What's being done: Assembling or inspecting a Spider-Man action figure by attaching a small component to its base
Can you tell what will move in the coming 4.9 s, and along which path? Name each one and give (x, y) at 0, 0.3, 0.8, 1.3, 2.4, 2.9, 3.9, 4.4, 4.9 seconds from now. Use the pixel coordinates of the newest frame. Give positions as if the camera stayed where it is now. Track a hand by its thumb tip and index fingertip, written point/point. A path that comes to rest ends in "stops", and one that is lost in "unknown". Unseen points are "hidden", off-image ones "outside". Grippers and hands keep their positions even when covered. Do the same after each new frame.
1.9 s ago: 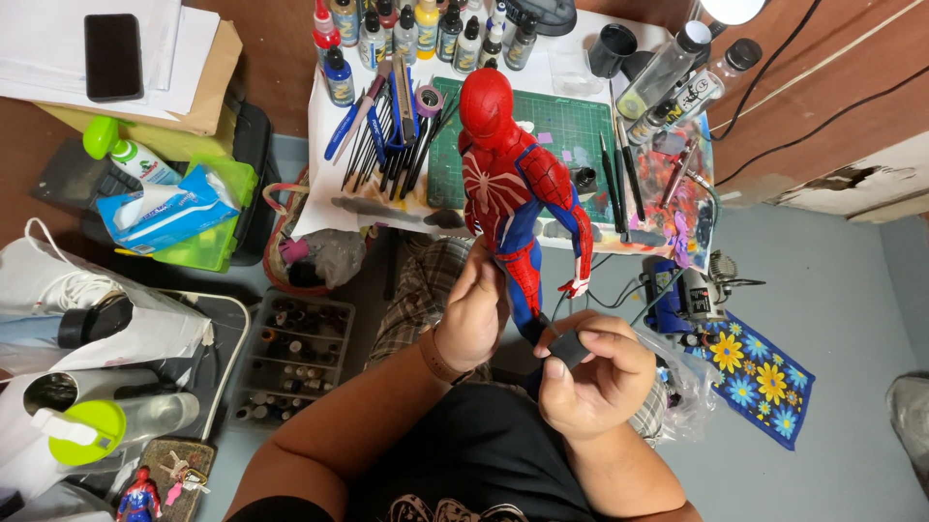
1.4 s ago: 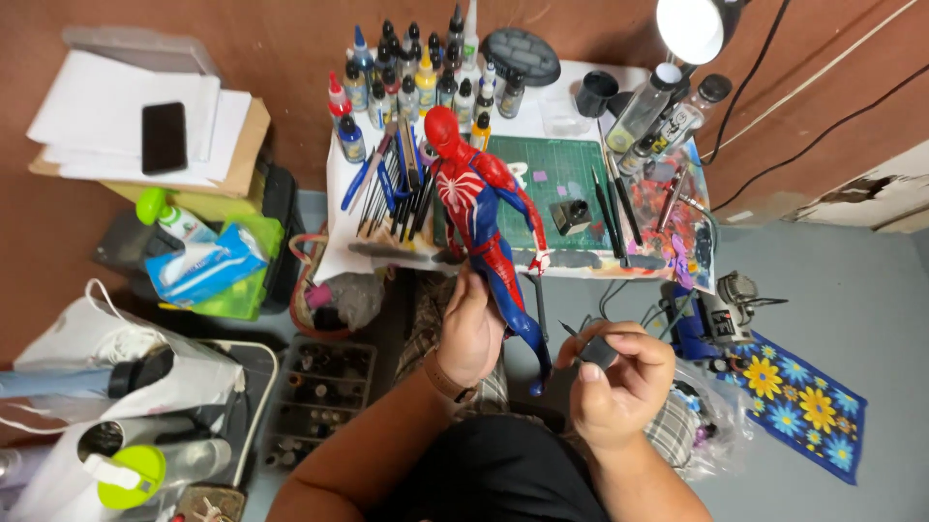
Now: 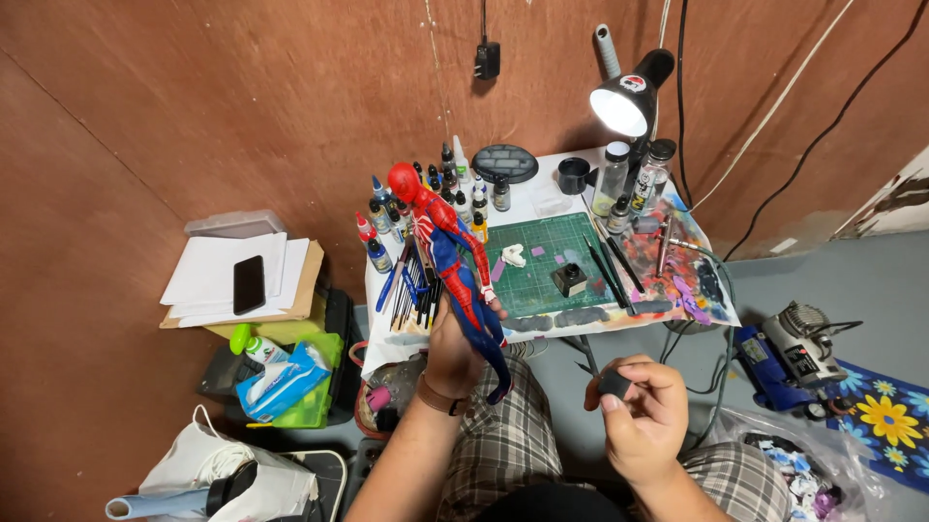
large Spider-Man figure: (451, 264) (453, 260) (463, 269) (470, 274) (453, 294) (446, 297) (437, 292) (483, 310) (491, 326)
black bottle cap with brush applicator: (614, 383) (614, 382) (612, 383) (611, 384) (585, 274) (565, 267) (546, 269) (533, 270) (533, 270)
crumpled white tissue: (512, 255) (512, 255) (512, 255) (512, 255) (512, 255) (512, 255) (518, 255) (547, 375) (537, 368)
left hand: (462, 294)/(472, 274) (463, 291)/(476, 271) (451, 290)/(473, 270) (455, 293)/(479, 276) (441, 325)/(455, 316) (438, 330)/(450, 318) (431, 329)/(438, 309) (473, 340)/(474, 317) (470, 351)/(470, 329)
right hand: (608, 394)/(625, 378) (606, 394)/(625, 377) (605, 394)/(624, 377) (605, 396)/(622, 378) (588, 279)/(595, 260) (568, 273)/(567, 256) (522, 260)/(527, 251) (542, 371)/(549, 362) (531, 360)/(536, 360)

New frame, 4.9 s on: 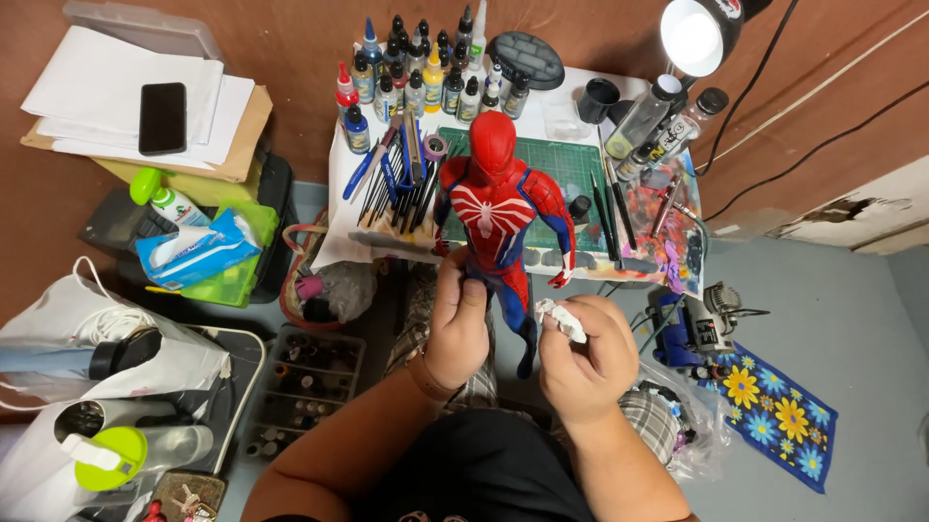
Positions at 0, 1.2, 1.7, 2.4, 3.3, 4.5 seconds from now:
large Spider-Man figure: (498, 254) (506, 263) (513, 267) (489, 245) (498, 254) (490, 247)
crumpled white tissue: (562, 320) (558, 317) (557, 320) (582, 339) (565, 328) (561, 330)
right hand: (550, 307)/(557, 309) (547, 305)/(553, 309) (546, 306)/(548, 307) (570, 330)/(580, 322) (557, 322)/(565, 313) (575, 337)/(555, 316)

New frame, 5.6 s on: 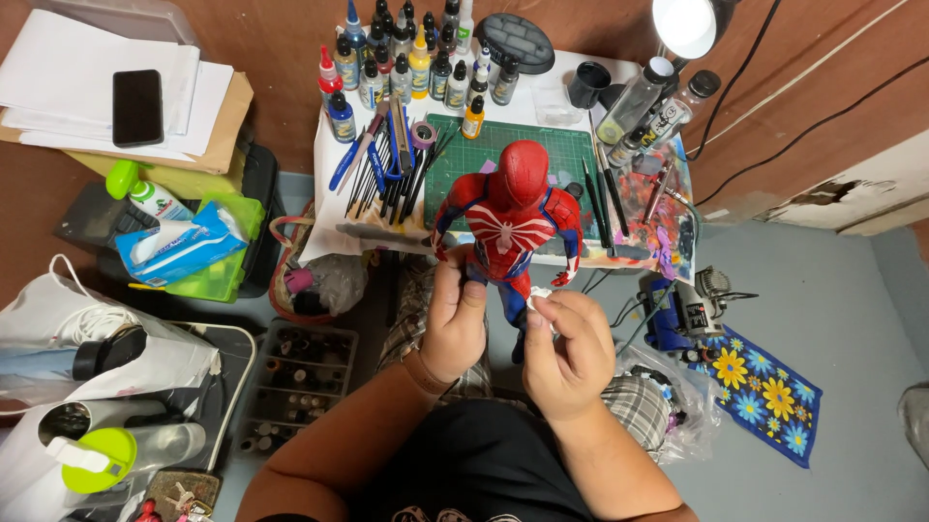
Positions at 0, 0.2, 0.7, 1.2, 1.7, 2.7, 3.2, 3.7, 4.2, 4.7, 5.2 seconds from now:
large Spider-Man figure: (507, 261) (507, 261) (504, 261) (505, 261) (491, 240) (498, 246) (499, 247) (501, 240) (489, 239) (428, 206) (417, 176)
crumpled white tissue: (539, 297) (539, 296) (543, 299) (546, 299) (571, 319) (528, 342) (531, 340) (536, 342) (598, 324) (560, 221) (499, 149)
left hand: (470, 281)/(471, 244) (471, 281)/(468, 241) (470, 281)/(469, 243) (474, 280)/(468, 241) (467, 273)/(475, 243) (473, 270)/(491, 248) (474, 270)/(494, 248) (471, 264)/(485, 240) (461, 256)/(464, 227) (411, 238)/(436, 231) (393, 215)/(438, 216)
right hand: (536, 307)/(537, 299) (535, 308)/(537, 299) (540, 311)/(543, 301) (543, 310)/(545, 301) (568, 330)/(571, 319) (530, 365)/(529, 354) (532, 363)/(530, 353) (532, 366)/(528, 351) (596, 338)/(601, 327) (558, 232)/(565, 214) (494, 176)/(494, 171)

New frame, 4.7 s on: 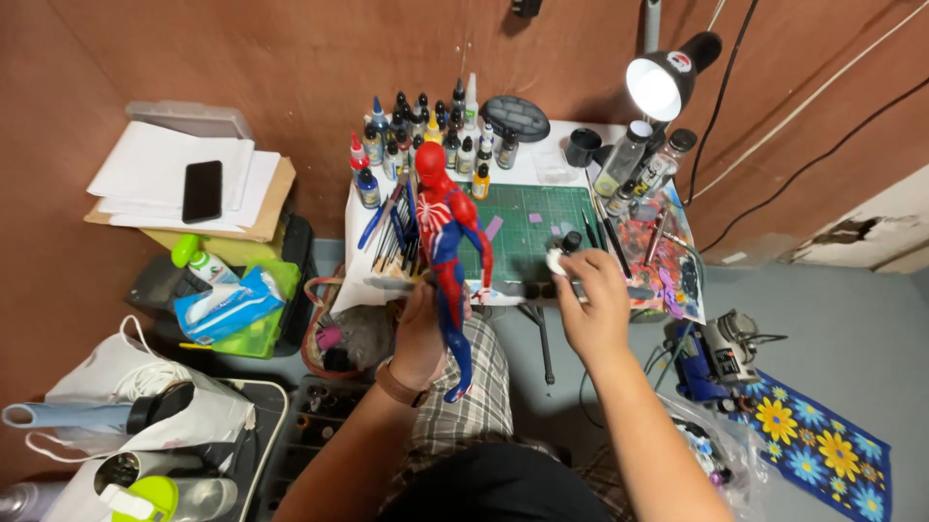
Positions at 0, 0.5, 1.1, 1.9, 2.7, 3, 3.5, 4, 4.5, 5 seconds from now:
large Spider-Man figure: (443, 255) (432, 230) (457, 252) (475, 262) (477, 267) (474, 266) (481, 253) (498, 272) (502, 284) (505, 288)
black bottle cap with brush applicator: (572, 239) (572, 239) (572, 239) (576, 234) (596, 231) (601, 229) (645, 264) (582, 381) (547, 376) (548, 377)
crumpled white tissue: (556, 261) (503, 205) (515, 204) stops
left hand: (429, 284)/(450, 278) (413, 264)/(451, 263) (436, 270)/(464, 277) (453, 284)/(469, 287) (457, 286)/(476, 285) (456, 285)/(475, 288) (464, 287)/(487, 293) (488, 299)/(518, 297) (481, 312)/(500, 289) (483, 313)/(502, 293)
right hand: (558, 272)/(562, 256) (502, 228)/(501, 224) (525, 291)/(527, 292) (565, 234)/(582, 227) (588, 231)/(591, 226) (591, 227)/(598, 221) (650, 268)/(655, 250) (575, 399)/(594, 370) (539, 387)/(562, 365) (539, 387)/(563, 367)

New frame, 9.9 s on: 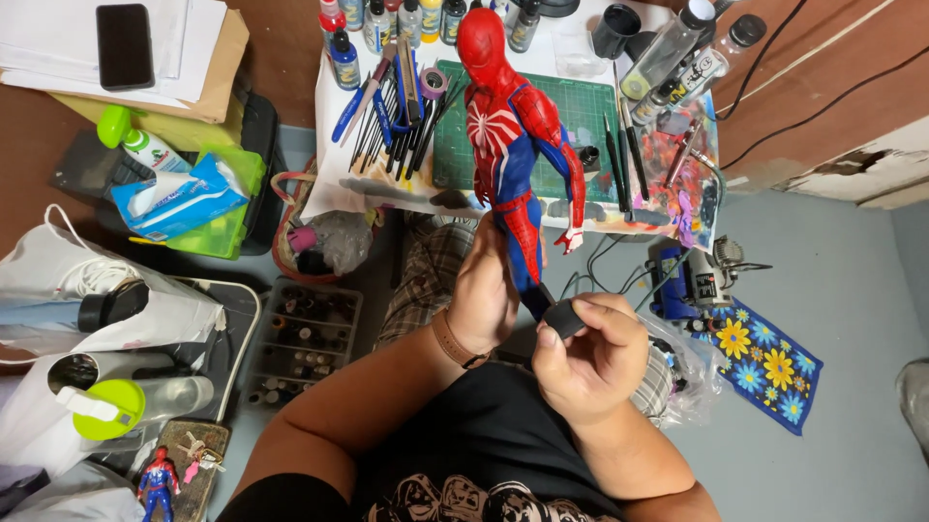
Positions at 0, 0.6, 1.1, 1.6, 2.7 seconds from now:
left hand: (488, 230)/(522, 223) (485, 230)/(521, 225) (486, 233)/(520, 226) (486, 234)/(519, 221) (487, 232)/(510, 209)

